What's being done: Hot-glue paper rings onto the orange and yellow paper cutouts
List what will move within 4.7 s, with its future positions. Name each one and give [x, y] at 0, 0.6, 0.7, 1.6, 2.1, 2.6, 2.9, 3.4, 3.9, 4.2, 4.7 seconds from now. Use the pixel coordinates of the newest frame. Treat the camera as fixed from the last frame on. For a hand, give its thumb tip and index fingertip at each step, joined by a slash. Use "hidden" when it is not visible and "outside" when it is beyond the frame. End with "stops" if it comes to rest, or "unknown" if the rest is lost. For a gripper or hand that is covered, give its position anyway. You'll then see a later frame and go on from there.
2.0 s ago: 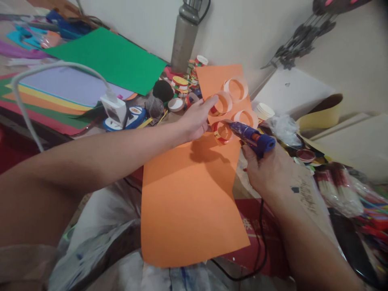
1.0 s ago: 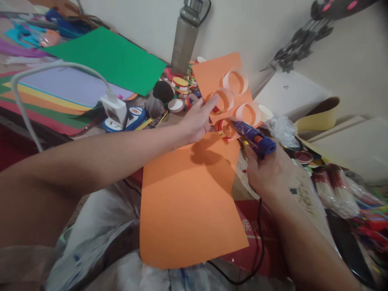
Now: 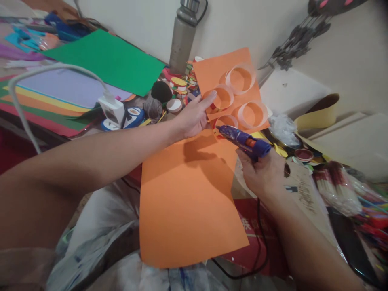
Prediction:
orange paper cutout with four rings: [231, 91] [233, 92] [233, 93] [225, 73] [221, 90] [223, 79] [226, 79] [234, 94] [236, 95] [235, 96] [225, 86]
blue hot glue gun: [246, 141] [247, 140] [249, 139] [260, 136] [255, 136] [252, 137] [249, 140] [246, 139] [239, 142] [246, 139] [246, 139]
left hand: [217, 91]/[222, 88] [221, 93]/[223, 89] [221, 93]/[223, 90] [216, 85]/[215, 74] [216, 90]/[223, 95] [216, 89]/[224, 91] [213, 89]/[222, 89] [212, 90]/[225, 93] [207, 87]/[223, 89] [217, 94]/[226, 96] [212, 90]/[218, 85]
right hand: [238, 149]/[242, 147] [239, 149]/[243, 145] [240, 148]/[244, 145] [247, 145]/[255, 141] [245, 145]/[250, 141] [246, 146]/[250, 143] [241, 147]/[246, 145] [236, 147]/[239, 145] [231, 149]/[235, 147] [236, 147]/[242, 145] [240, 146]/[245, 147]

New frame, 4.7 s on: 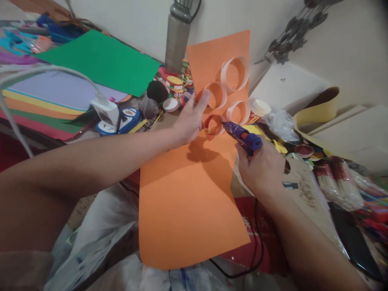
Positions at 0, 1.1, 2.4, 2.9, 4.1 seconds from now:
orange paper cutout with four rings: [221, 83] [227, 91] [222, 99] [218, 96] [218, 98]
blue hot glue gun: [244, 137] [238, 140] [242, 142] [272, 128] [264, 127]
left hand: [207, 88]/[214, 83] [216, 93]/[223, 90] [207, 90]/[209, 88] [203, 89]/[210, 90] [209, 100]/[216, 101]
right hand: [238, 145]/[243, 145] [233, 148]/[238, 148] [232, 150]/[236, 150] [254, 136]/[252, 140] [251, 136]/[256, 134]

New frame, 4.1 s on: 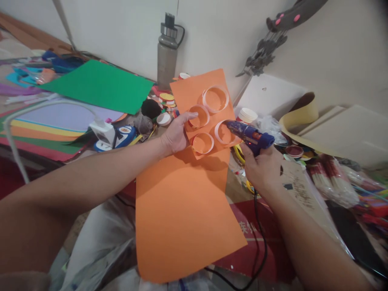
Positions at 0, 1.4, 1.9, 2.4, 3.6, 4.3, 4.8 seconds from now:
orange paper cutout with four rings: [206, 112] [200, 109] [213, 104] [216, 103] [234, 117] [234, 128] [226, 118]
blue hot glue gun: [251, 134] [248, 137] [251, 133] [242, 136] [226, 147] stops
left hand: [198, 114]/[204, 114] [193, 108]/[197, 107] [199, 103]/[214, 116] [220, 139]/[221, 129] [204, 108]/[212, 119] [209, 112]/[213, 122] [203, 105]/[209, 111]
right hand: [240, 143]/[246, 141] [241, 146]/[246, 142] [236, 142]/[240, 145] [228, 142]/[234, 148] [220, 155]/[221, 150] [222, 155]/[224, 149] [222, 155]/[226, 155]

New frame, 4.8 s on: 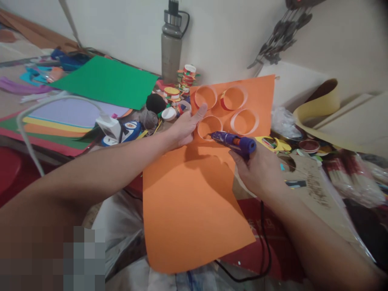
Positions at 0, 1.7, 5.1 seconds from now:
orange paper cutout with four rings: [233, 110] hidden [214, 131]
blue hot glue gun: [235, 142] [242, 130] [267, 142]
right hand: [229, 150]/[233, 150] [232, 138]/[236, 141] unknown

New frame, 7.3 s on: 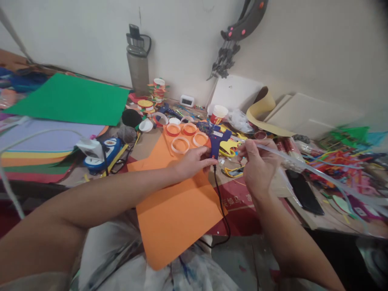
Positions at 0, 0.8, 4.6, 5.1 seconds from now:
orange paper cutout with four rings: [187, 137] [187, 137] hidden [197, 137]
blue hot glue gun: [216, 135] [223, 127] [226, 133] [229, 132]
long translucent glue stick: [304, 166] [275, 155] [283, 175] [284, 178]
left hand: [226, 161]/[211, 162] [223, 159]/[218, 157] unknown
right hand: [248, 138]/[251, 146] [212, 138]/[215, 140] [220, 142]/[222, 141] [225, 143]/[227, 140]

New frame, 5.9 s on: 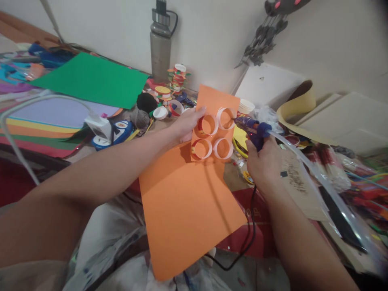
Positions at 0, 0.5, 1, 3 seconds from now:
long translucent glue stick: [324, 183] [323, 194] [329, 154] [344, 163]

